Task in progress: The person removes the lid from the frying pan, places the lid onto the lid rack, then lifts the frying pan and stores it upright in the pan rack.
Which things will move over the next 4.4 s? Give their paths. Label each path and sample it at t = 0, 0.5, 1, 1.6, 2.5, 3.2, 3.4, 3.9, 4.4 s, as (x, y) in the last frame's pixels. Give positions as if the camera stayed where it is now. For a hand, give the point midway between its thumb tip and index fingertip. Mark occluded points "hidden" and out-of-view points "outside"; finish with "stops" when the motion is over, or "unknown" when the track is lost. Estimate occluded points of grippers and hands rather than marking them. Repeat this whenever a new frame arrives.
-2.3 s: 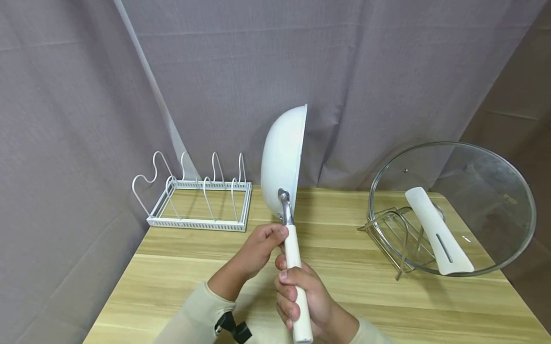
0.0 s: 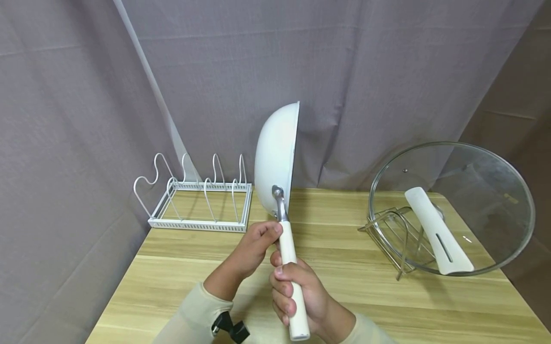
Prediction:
white frying pan: (275, 163) (274, 162) (273, 160) (273, 158) (272, 157) (270, 154) stops
left hand: (294, 234) (293, 233) (292, 231) (292, 231) (291, 230) (288, 229) stops

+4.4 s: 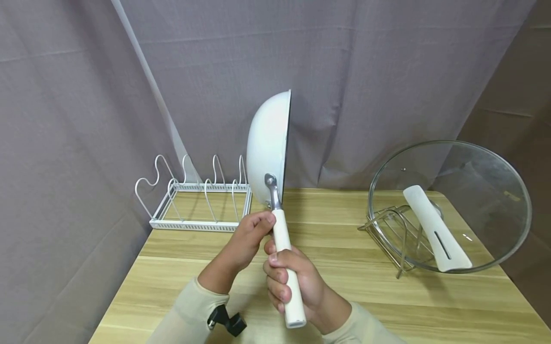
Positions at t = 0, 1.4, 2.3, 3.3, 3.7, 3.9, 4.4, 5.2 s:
white frying pan: (268, 152) (263, 149) (261, 146) (260, 143) stops
left hand: (287, 224) (282, 222) (280, 220) (278, 219) stops
right hand: (280, 257) (275, 253) (274, 251) (273, 248) (271, 248) stops

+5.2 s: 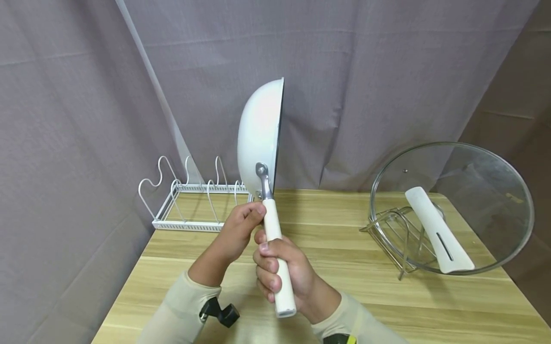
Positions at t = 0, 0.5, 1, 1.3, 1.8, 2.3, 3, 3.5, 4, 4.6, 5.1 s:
white frying pan: (259, 141) (258, 140) (257, 138) (257, 137) (257, 136) (255, 134) (253, 133) (251, 132) (250, 131) stops
left hand: (277, 216) (275, 215) (273, 214) (273, 213) (272, 213) (271, 211) (268, 211) (266, 210) (266, 209) stops
right hand: (271, 246) (269, 244) (268, 243) (268, 243) (268, 242) (266, 241) (263, 241) (261, 240) unknown

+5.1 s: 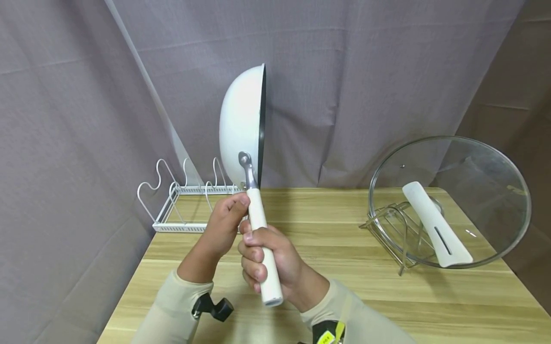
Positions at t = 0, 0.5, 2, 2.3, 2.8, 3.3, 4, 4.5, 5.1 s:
left hand: (262, 205) (261, 204) (257, 200) (257, 200) (255, 199) (253, 199) (252, 200) stops
right hand: (256, 238) (254, 236) (250, 235) (250, 235) (247, 236) (244, 237) stops

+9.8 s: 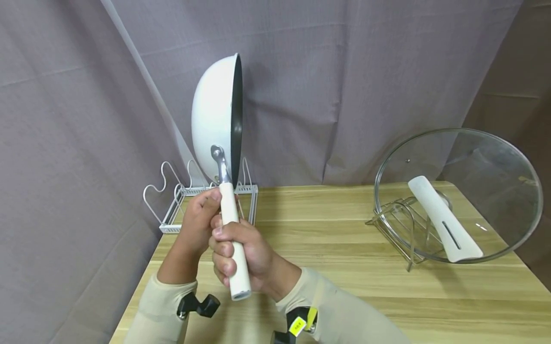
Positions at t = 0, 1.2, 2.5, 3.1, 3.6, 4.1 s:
white frying pan: (218, 123) (216, 129) (217, 135) (215, 139) (216, 142) (219, 145)
left hand: (238, 196) (234, 199) (231, 203) (229, 206) stops
right hand: (228, 233) (223, 235) (220, 236) (218, 238) (216, 240) (214, 242)

